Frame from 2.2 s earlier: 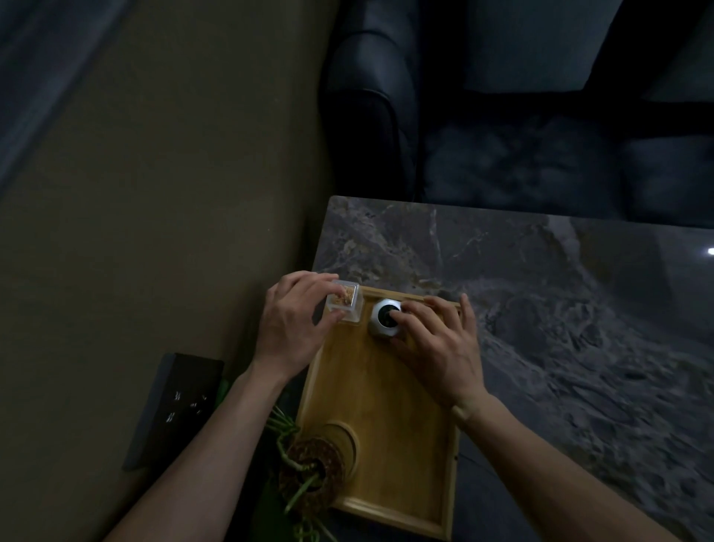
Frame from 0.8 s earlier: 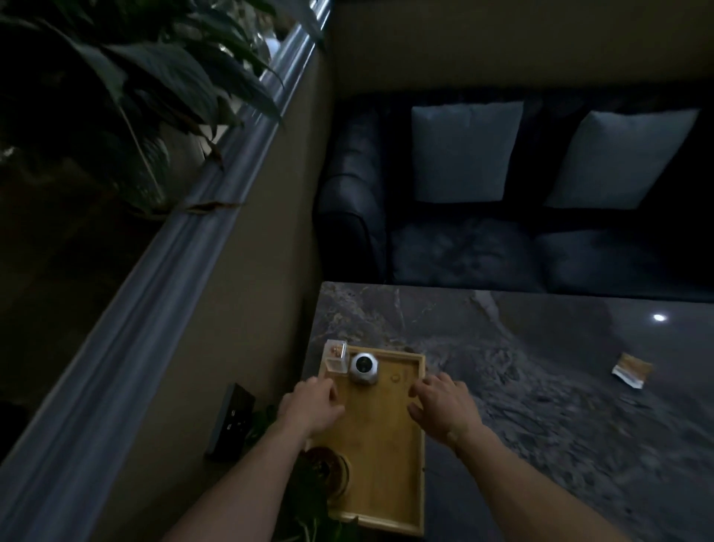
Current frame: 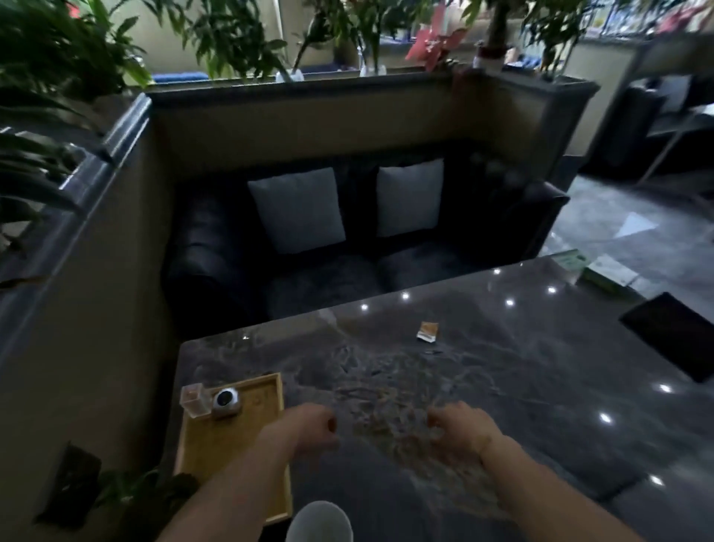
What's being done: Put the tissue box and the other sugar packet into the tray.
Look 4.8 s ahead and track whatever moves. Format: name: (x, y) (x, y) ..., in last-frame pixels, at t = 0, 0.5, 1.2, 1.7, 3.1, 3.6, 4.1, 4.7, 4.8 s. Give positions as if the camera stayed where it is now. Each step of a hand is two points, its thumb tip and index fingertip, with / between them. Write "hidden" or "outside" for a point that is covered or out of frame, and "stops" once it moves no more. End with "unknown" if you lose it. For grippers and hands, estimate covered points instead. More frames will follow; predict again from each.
brown and white sugar packet: (427, 332) (427, 332) (427, 332) (427, 332) (531, 305) (551, 288) (549, 291) (546, 294) (535, 305)
white and green tissue box: (609, 275) (609, 275) (609, 275) (609, 275) (609, 275) (606, 273) (600, 277) (584, 275) (572, 280)
left hand: (339, 441)/(330, 433) (451, 457)/(435, 444) (488, 416)/(477, 412) (444, 351)/(435, 349) (529, 308)/(528, 307) (547, 288)/(546, 287) (546, 293)/(546, 293) (543, 299)/(542, 298) (534, 308)/(533, 306)
right hand: (424, 434)/(429, 424) (589, 478)/(587, 470) (621, 447)/(613, 443) (530, 383)/(523, 363) (592, 311)/(583, 308) (606, 280)/(610, 255) (603, 288)/(602, 264) (594, 295)/(585, 265) (586, 300)/(574, 268)

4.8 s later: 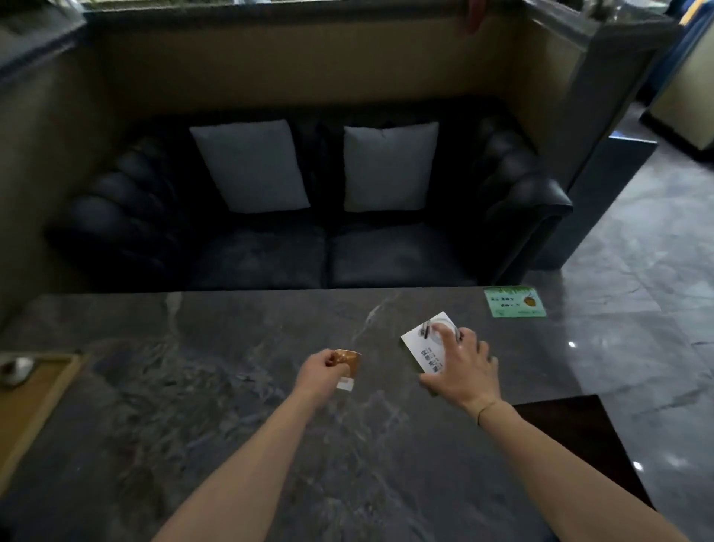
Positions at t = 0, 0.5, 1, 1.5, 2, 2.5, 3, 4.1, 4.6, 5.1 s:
brown and white sugar packet: (346, 367) (161, 447) outside outside outside outside outside (5, 377) (26, 374) (50, 378)
white and green tissue box: (433, 343) (262, 397) (87, 462) (17, 456) outside outside outside outside outside outside
left hand: (345, 370)/(346, 366) (153, 452)/(154, 447) outside outside outside outside outside (12, 376)/(11, 363) (31, 375)/(31, 362) (45, 372)/(50, 358)
right hand: (419, 380)/(436, 329) (238, 448)/(256, 382) (71, 520)/(84, 441) outside/(9, 432) outside outside outside outside (40, 381)/(68, 366) (57, 378)/(73, 374)

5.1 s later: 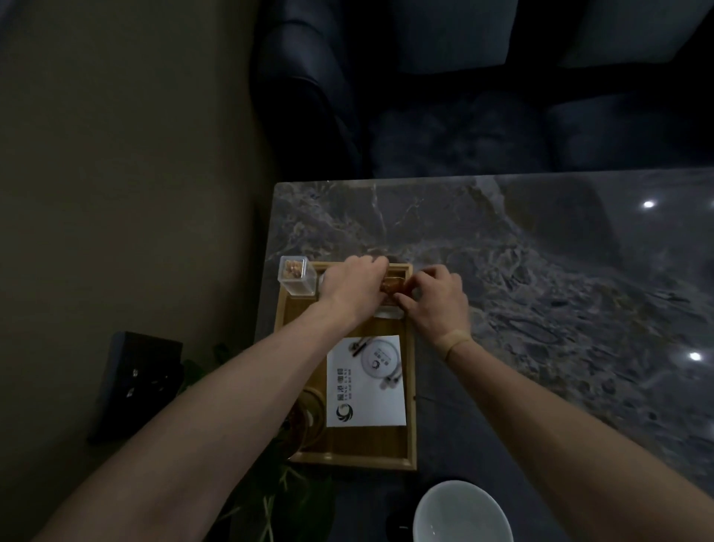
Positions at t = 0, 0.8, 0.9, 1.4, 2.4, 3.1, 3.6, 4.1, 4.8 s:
white and green tissue box: (365, 380) (365, 380) (365, 380) (365, 380) (367, 383) (371, 378) (369, 397) (369, 412) (370, 412)
left hand: (385, 286)/(383, 268) (385, 305)/(391, 292) (383, 304)/(390, 289) (378, 307)/(390, 284) (353, 394)/(360, 329) (353, 388)/(366, 330) (353, 410)/(366, 349) (355, 424)/(368, 363) (353, 415)/(364, 366)
right hand: (397, 294)/(407, 288) (404, 314)/(398, 296) (404, 312)/(399, 293) (400, 314)/(399, 293) (381, 397)/(372, 323) (386, 388)/(381, 324) (385, 409)/(380, 343) (387, 422)/(382, 354) (386, 420)/(383, 353)

